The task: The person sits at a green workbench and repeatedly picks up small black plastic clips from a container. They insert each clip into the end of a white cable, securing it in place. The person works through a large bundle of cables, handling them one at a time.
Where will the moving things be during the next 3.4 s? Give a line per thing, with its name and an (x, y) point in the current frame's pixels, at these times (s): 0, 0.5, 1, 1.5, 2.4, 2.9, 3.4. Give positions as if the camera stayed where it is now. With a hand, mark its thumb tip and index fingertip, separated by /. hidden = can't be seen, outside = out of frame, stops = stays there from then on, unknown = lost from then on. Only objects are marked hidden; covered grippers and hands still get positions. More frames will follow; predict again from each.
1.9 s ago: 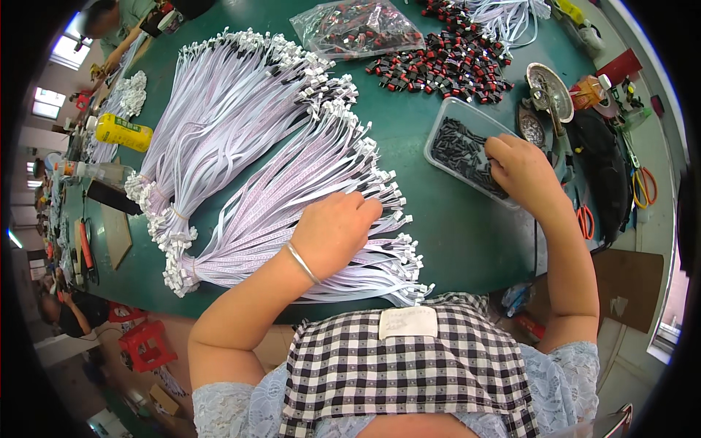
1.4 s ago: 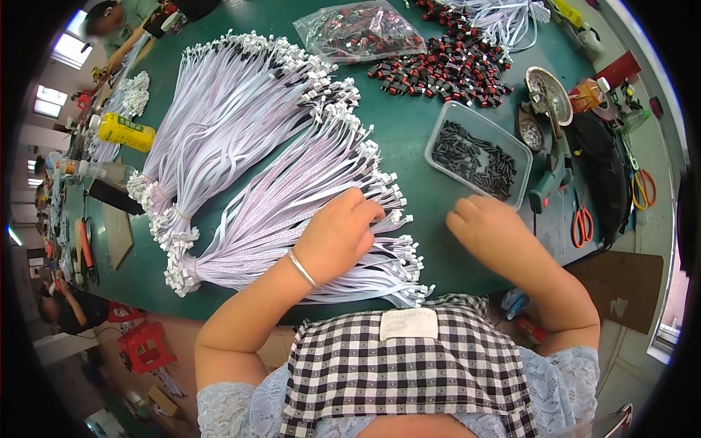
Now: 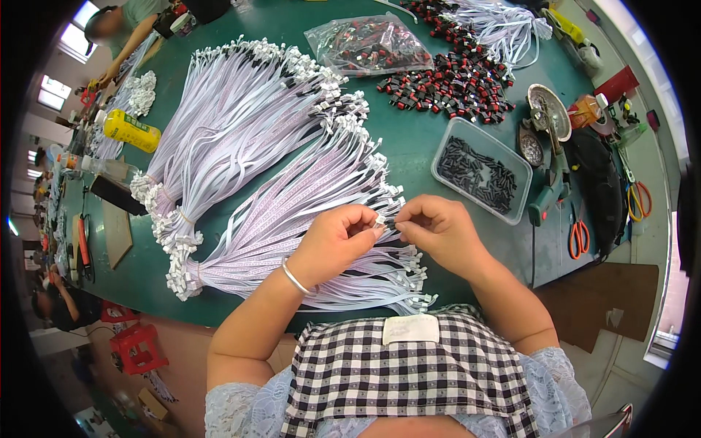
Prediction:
left hand: (376, 234)/(378, 231) (377, 234)/(377, 231) (366, 253)/(370, 227) (368, 239)/(369, 217) (362, 249)/(366, 245) (353, 207)/(354, 199) (384, 244)/(381, 234)
right hand: (399, 226)/(399, 223) (398, 228)/(397, 221) (393, 235)/(393, 223) (383, 236)/(369, 190) (487, 187)/(484, 182) (494, 173)/(490, 166) (469, 250)/(464, 244)

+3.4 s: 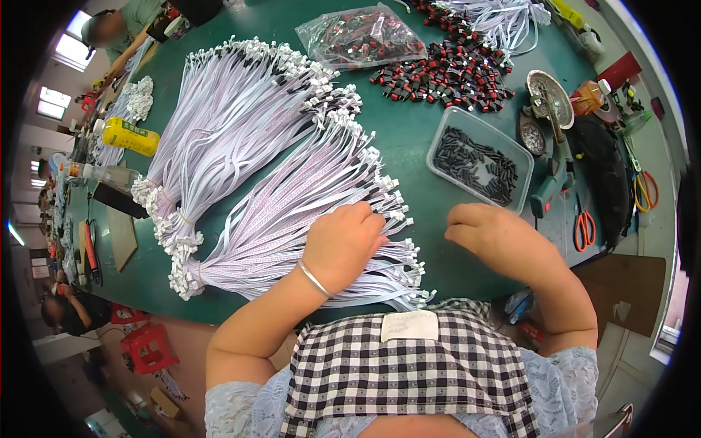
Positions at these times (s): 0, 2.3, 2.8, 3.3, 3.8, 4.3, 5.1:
white flat cable with connector: hidden (373, 210) (373, 210) (376, 217) (379, 219) (387, 226) hidden
left hand: (382, 239)/(378, 229) (371, 215)/(374, 215) (371, 215)/(374, 214) (368, 229)/(371, 217) (372, 232)/(373, 216) (372, 234)/(372, 223) (370, 217)/(372, 211)
right hand: (468, 244)/(462, 238) (400, 210)/(398, 203) (398, 214)/(397, 207) (393, 222)/(391, 183) (384, 234)/(368, 182) (396, 234)/(381, 192) (413, 246)/(411, 234)

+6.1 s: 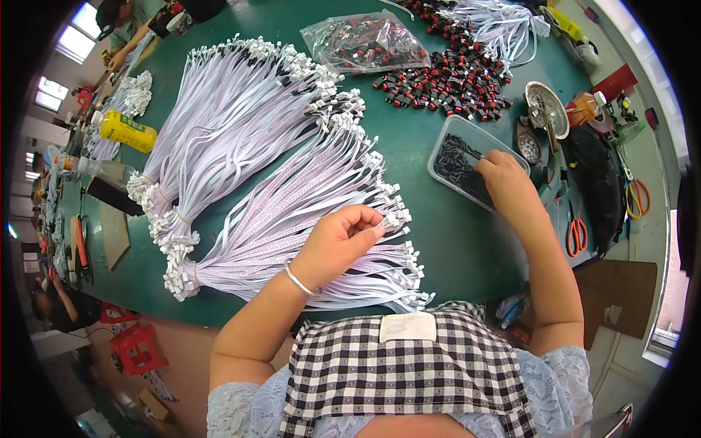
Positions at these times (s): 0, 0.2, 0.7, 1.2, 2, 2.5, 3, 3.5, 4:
white flat cable with connector: (383, 224) (382, 222) (376, 221) (377, 219) (377, 220) (376, 221) (376, 222) (372, 222) (367, 217)
left hand: (379, 233)/(381, 226) (379, 231)/(380, 225) (377, 227)/(375, 225) (379, 228)/(377, 225) (378, 227)/(376, 226) (377, 228)/(375, 226) (377, 229)/(374, 227) (375, 234)/(371, 222) (372, 232)/(367, 214)
right hand: (490, 176)/(485, 169) (493, 174)/(490, 168) (473, 169)/(469, 163) (479, 168)/(476, 162) (474, 171)/(469, 164) (482, 177)/(483, 173) (488, 188)/(491, 183) (388, 235)/(389, 229) (379, 229)/(375, 221)

